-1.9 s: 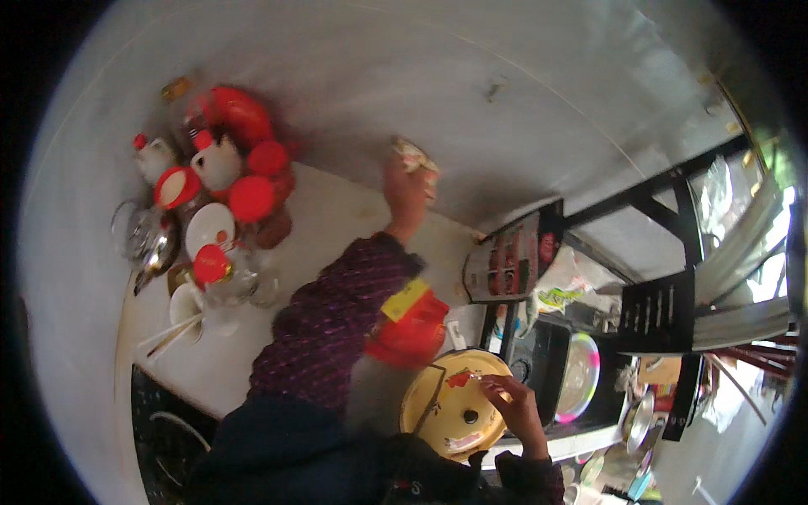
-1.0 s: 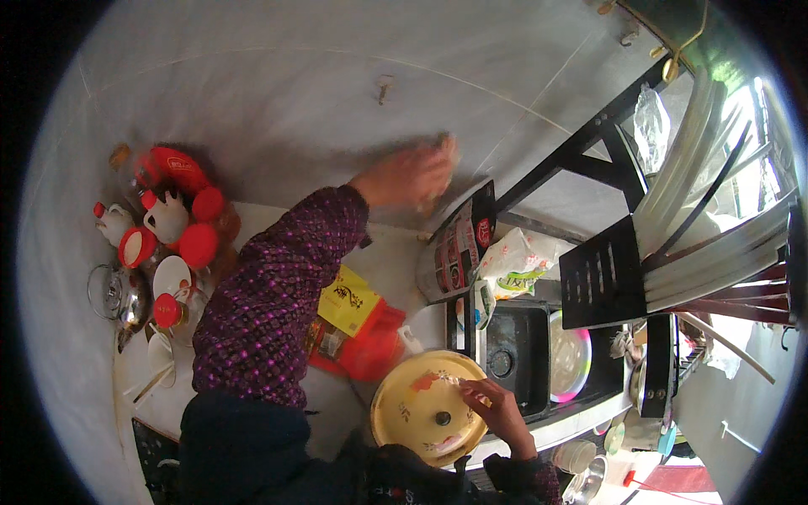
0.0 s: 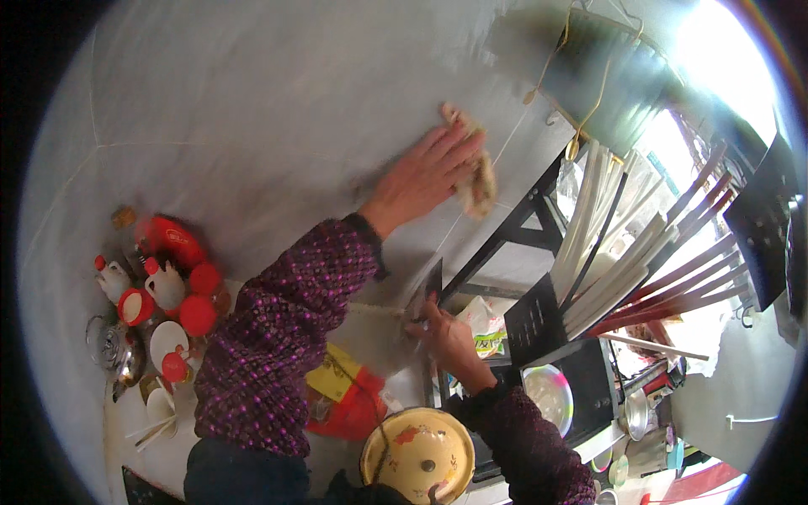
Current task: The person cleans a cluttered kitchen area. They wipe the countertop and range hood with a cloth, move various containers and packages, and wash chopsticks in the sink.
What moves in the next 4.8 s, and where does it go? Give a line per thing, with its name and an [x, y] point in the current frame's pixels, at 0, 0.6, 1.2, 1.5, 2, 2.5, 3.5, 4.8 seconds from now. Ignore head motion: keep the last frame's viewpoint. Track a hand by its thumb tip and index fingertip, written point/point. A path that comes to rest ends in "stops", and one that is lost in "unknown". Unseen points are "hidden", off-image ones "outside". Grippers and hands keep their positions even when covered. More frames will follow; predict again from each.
floral cleaning cloth: [472, 164] [394, 283] [405, 298] [379, 304] [329, 299] [491, 414] [526, 403] [567, 395]
black seasoning pouch: [420, 309] [419, 326] [425, 344] [432, 347] [426, 348] stops
left hand: [454, 185]/[472, 158] [375, 282]/[402, 273] [390, 285]/[416, 279] [371, 312]/[381, 305] [325, 298]/[320, 278] [483, 418]/[489, 392] [519, 432]/[514, 428] [572, 403]/[570, 395]
right hand: [409, 329]/[421, 306] [432, 334]/[440, 322] [449, 356]/[462, 357] [455, 362]/[468, 363] [449, 371]/[454, 336] [502, 438]/[517, 398] [518, 406]/[523, 397] [573, 395]/[562, 391]

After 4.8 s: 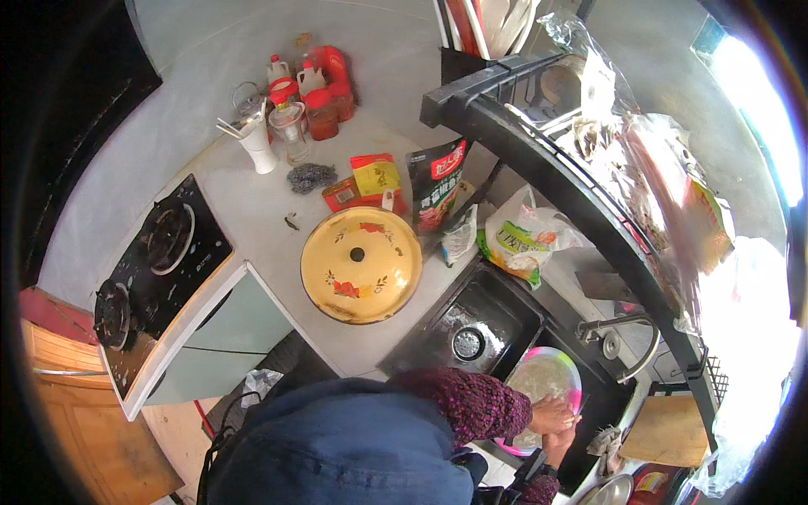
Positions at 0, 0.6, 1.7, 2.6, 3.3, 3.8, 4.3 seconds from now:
floral cleaning cloth: [564, 412] [567, 406] [380, 183] [351, 158] [351, 158] [378, 132] [397, 151]
small yellow packet: [375, 174] [375, 174] [375, 174] [398, 179] [360, 92] stops
left hand: [561, 426]/[567, 418] [564, 420]/[566, 411] [367, 185]/[391, 180] [358, 159]/[351, 154] [356, 155]/[353, 153] [390, 141]/[387, 126] [408, 162]/[409, 151]
right hand: [568, 415]/[564, 404] [545, 417]/[553, 407] [392, 205]/[401, 195] [399, 174]/[413, 171] [357, 73]/[352, 67] [374, 122]/[375, 114] [367, 177]/[368, 168]

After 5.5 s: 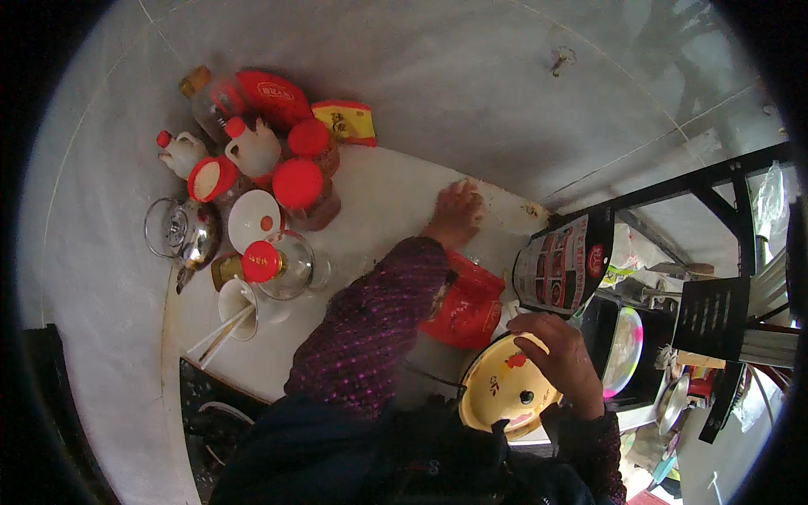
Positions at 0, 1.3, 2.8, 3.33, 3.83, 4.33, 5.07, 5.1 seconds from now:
floral cleaning cloth: [465, 199] [499, 202] [507, 165] [481, 210] [464, 243] [405, 227] [420, 267] [423, 269]
black seasoning pouch: [562, 263] [562, 263] [562, 263] [563, 259] [446, 146] [345, 132] stops
red seasoning packet: [465, 303] [465, 303] [465, 303] [465, 303] [465, 303] [465, 303] [460, 247] [456, 242]
left hand: [474, 224]/[477, 199] [505, 220]/[510, 209] [508, 173]/[502, 158] [478, 217]/[472, 202] [463, 255]/[459, 239] [407, 243]/[396, 232] [415, 281]/[407, 266] [420, 288]/[413, 273]
right hand: [518, 342]/[515, 328] [531, 346]/[529, 333] [545, 341]/[544, 326] [591, 263]/[599, 265] [513, 113]/[514, 112] [449, 168]/[445, 150] [485, 229]/[464, 202] [483, 218]/[458, 193]

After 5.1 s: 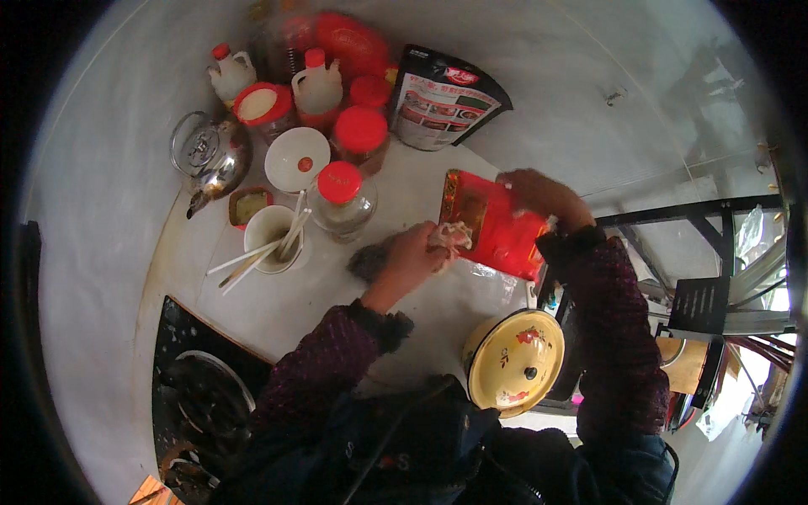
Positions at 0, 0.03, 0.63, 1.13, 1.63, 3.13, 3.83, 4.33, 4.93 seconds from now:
floral cleaning cloth: [451, 237] [453, 240] [453, 282] [407, 280] [414, 273] [426, 265] [447, 249] [464, 310] [455, 361]
red seasoning packet: [494, 225] [493, 219] [419, 158] [429, 175] [447, 174] [351, 28] stops
yellow enamel pot with lid: [515, 362] [515, 362] [515, 362] [515, 362] [515, 362] [515, 362] [515, 362] [503, 349] [513, 358]
left hand: [445, 249]/[437, 234] [449, 256]/[441, 242] [453, 292]/[449, 277] [406, 293]/[401, 280] [412, 287]/[408, 272] [430, 284]/[421, 262] [442, 258]/[444, 245] [464, 321]/[462, 305] [457, 381]/[468, 342]
right hand: [511, 216]/[495, 189] [512, 205]/[493, 180] [410, 120]/[394, 106] [438, 199]/[460, 168] [473, 184]/[475, 174] [466, 71]/[464, 55] [591, 311]/[603, 296] [523, 388]/[521, 377] [541, 374]/[534, 355]

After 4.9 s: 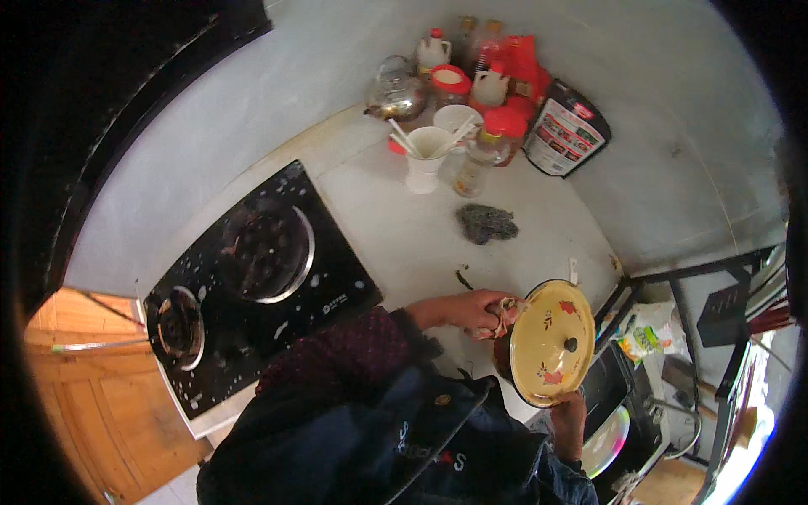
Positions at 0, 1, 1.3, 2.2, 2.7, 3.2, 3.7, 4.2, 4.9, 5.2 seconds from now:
floral cleaning cloth: [505, 313] [307, 254] [280, 219] [660, 216] [707, 247] [636, 254] [625, 246] [587, 213] stops
yellow enamel pot with lid: [550, 343] [370, 219] [375, 210] stops
steel wool scrubber: [486, 223] [486, 223] [474, 220] [500, 354] stops
left hand: [500, 328]/[521, 306] [309, 251]/[313, 240] [278, 225]/[270, 196] [652, 225]/[659, 208] [687, 253]/[704, 254] [629, 260]/[641, 261] [613, 253]/[620, 254] [605, 262]/[605, 262] [606, 267]/[606, 264] [611, 255]/[607, 257]
right hand: [562, 396]/[563, 376] [413, 243]/[415, 218] [470, 227]/[484, 202] [558, 382]/[569, 369] [549, 382]/[551, 373] [545, 389]/[547, 378] [545, 380]/[546, 369] [544, 376]/[545, 365] [547, 382]/[550, 371] [554, 375]/[555, 365]

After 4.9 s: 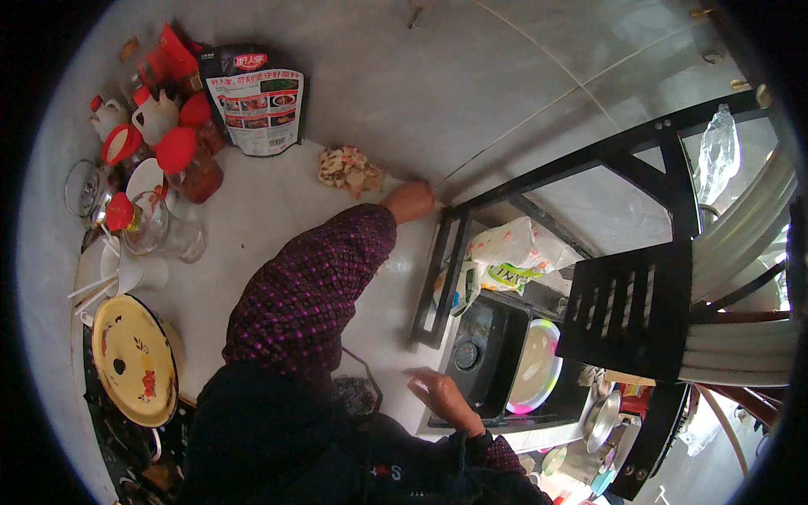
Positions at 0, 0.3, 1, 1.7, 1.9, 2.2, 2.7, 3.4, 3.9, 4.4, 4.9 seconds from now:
floral cleaning cloth: [348, 169] [348, 169] [348, 169] [338, 168] [365, 174] [407, 194] [428, 241] [376, 190] [367, 254] [399, 209] [401, 242]
small silver coin: hidden [416, 191] [322, 336] [281, 220] [285, 186] [301, 167] [295, 159] stops
left hand: [421, 202]/[421, 199] [416, 192]/[413, 196] [316, 314]/[325, 317] [285, 221]/[285, 228] [289, 190]/[287, 192] [304, 173]/[300, 182] [293, 162]/[289, 162] [301, 221]/[302, 213] [282, 267]/[281, 252] [278, 266]/[279, 255] [276, 280]/[278, 270]
right hand: [411, 386]/[406, 373] [411, 381]/[405, 369] [338, 321]/[333, 313] [325, 178]/[332, 164] [332, 180]/[328, 164] [386, 197]/[384, 179] [419, 231]/[423, 216] [372, 197]/[368, 180] [344, 250]/[338, 235] [388, 207]/[392, 183] [392, 232]/[420, 221]

